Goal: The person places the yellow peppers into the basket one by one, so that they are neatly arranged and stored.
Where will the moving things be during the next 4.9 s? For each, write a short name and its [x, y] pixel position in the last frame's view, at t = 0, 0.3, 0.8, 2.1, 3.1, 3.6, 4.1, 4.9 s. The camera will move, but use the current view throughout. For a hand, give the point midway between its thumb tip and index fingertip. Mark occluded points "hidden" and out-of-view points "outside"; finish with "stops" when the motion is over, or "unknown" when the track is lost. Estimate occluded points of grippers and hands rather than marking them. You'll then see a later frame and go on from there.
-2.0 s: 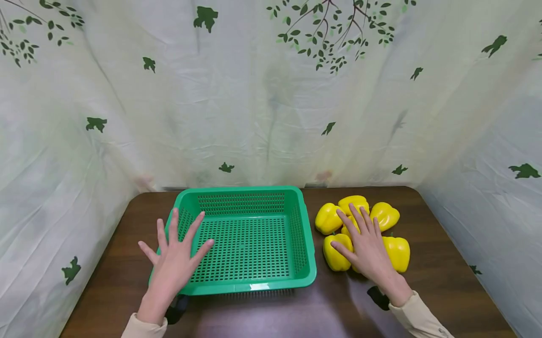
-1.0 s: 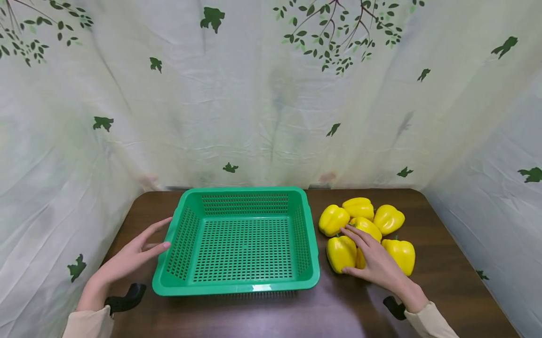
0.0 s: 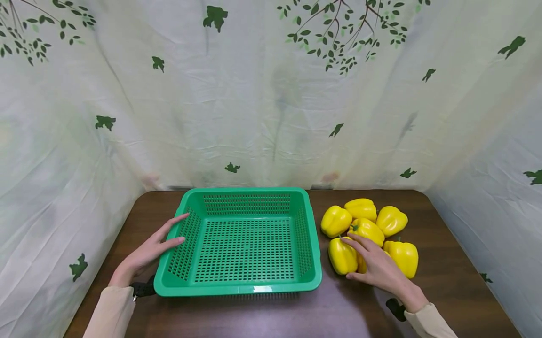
yellow bell pepper: [343, 256] [343, 255] [343, 250] [303, 225] [259, 220] [239, 222] [225, 222] [209, 225]
right hand: [336, 258] [336, 256] [337, 251] [298, 225] [252, 221] [232, 222] [217, 222] [199, 224]

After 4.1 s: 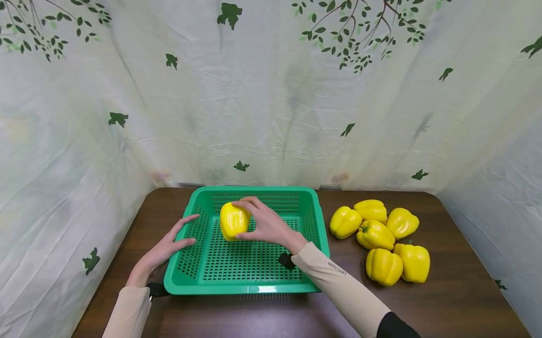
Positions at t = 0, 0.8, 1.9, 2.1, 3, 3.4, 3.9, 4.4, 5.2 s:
yellow bell pepper: [235, 221] [218, 223] stops
right hand: [227, 220] [208, 222] [207, 222] [209, 221] [230, 209] [246, 204] [269, 199] [291, 197] [324, 206]

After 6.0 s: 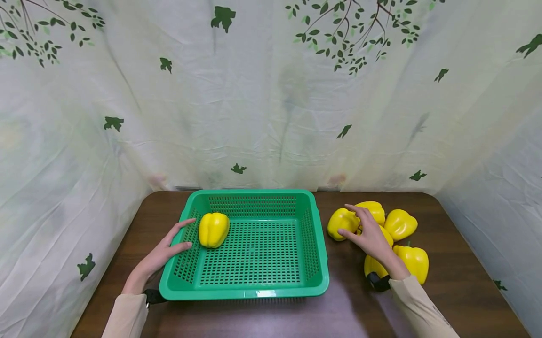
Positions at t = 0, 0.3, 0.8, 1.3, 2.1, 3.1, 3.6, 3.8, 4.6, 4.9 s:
yellow bell pepper: [342, 223] [342, 223] [341, 224] [339, 223] [341, 220] [336, 209] [319, 208] [309, 210] [283, 213] [273, 214]
right hand: [334, 218] [334, 219] [332, 221] [330, 223] [332, 220] [329, 208] [311, 207] [302, 209] [275, 212] [265, 213]

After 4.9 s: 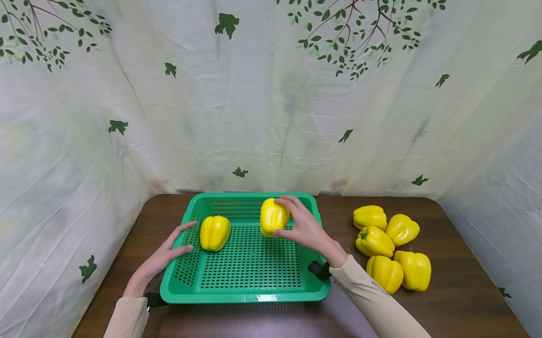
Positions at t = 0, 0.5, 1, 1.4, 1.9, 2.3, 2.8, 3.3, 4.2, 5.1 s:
yellow bell pepper: [274, 217] [260, 220] [247, 225] [245, 227] [243, 230] stops
right hand: [267, 216] [251, 220] [238, 223] [236, 225] [234, 228] [231, 229] [232, 228] [239, 218] [277, 209] [315, 214]

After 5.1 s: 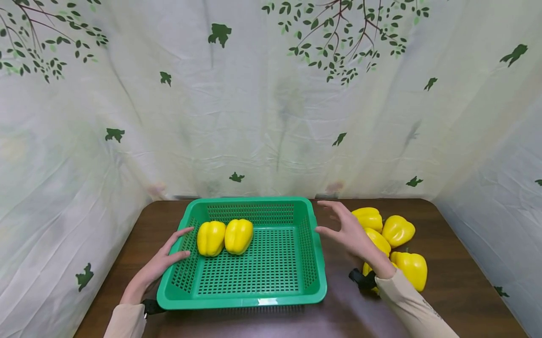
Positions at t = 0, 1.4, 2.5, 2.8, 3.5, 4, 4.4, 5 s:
yellow bell pepper: [376, 243] [376, 243] [366, 242] [361, 238] [348, 235] [344, 240] [343, 241] [336, 241]
right hand: [309, 216] [360, 235] [358, 237] [353, 231] [341, 227] [337, 230] [338, 231] [336, 238]

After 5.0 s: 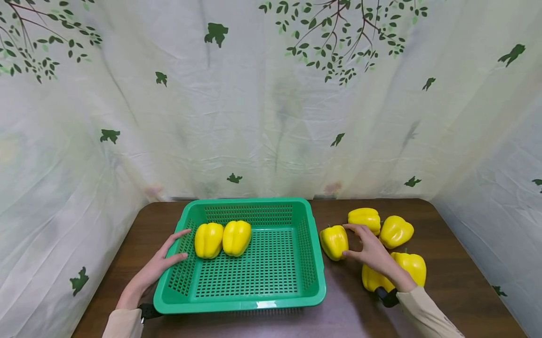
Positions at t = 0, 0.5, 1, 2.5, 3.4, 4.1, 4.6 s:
yellow bell pepper: [335, 242] [334, 243] [335, 243] [309, 219] [277, 218] [261, 223] [262, 227]
right hand: [335, 239] [330, 242] [332, 242] [306, 220] [272, 218] [255, 222] [255, 226]

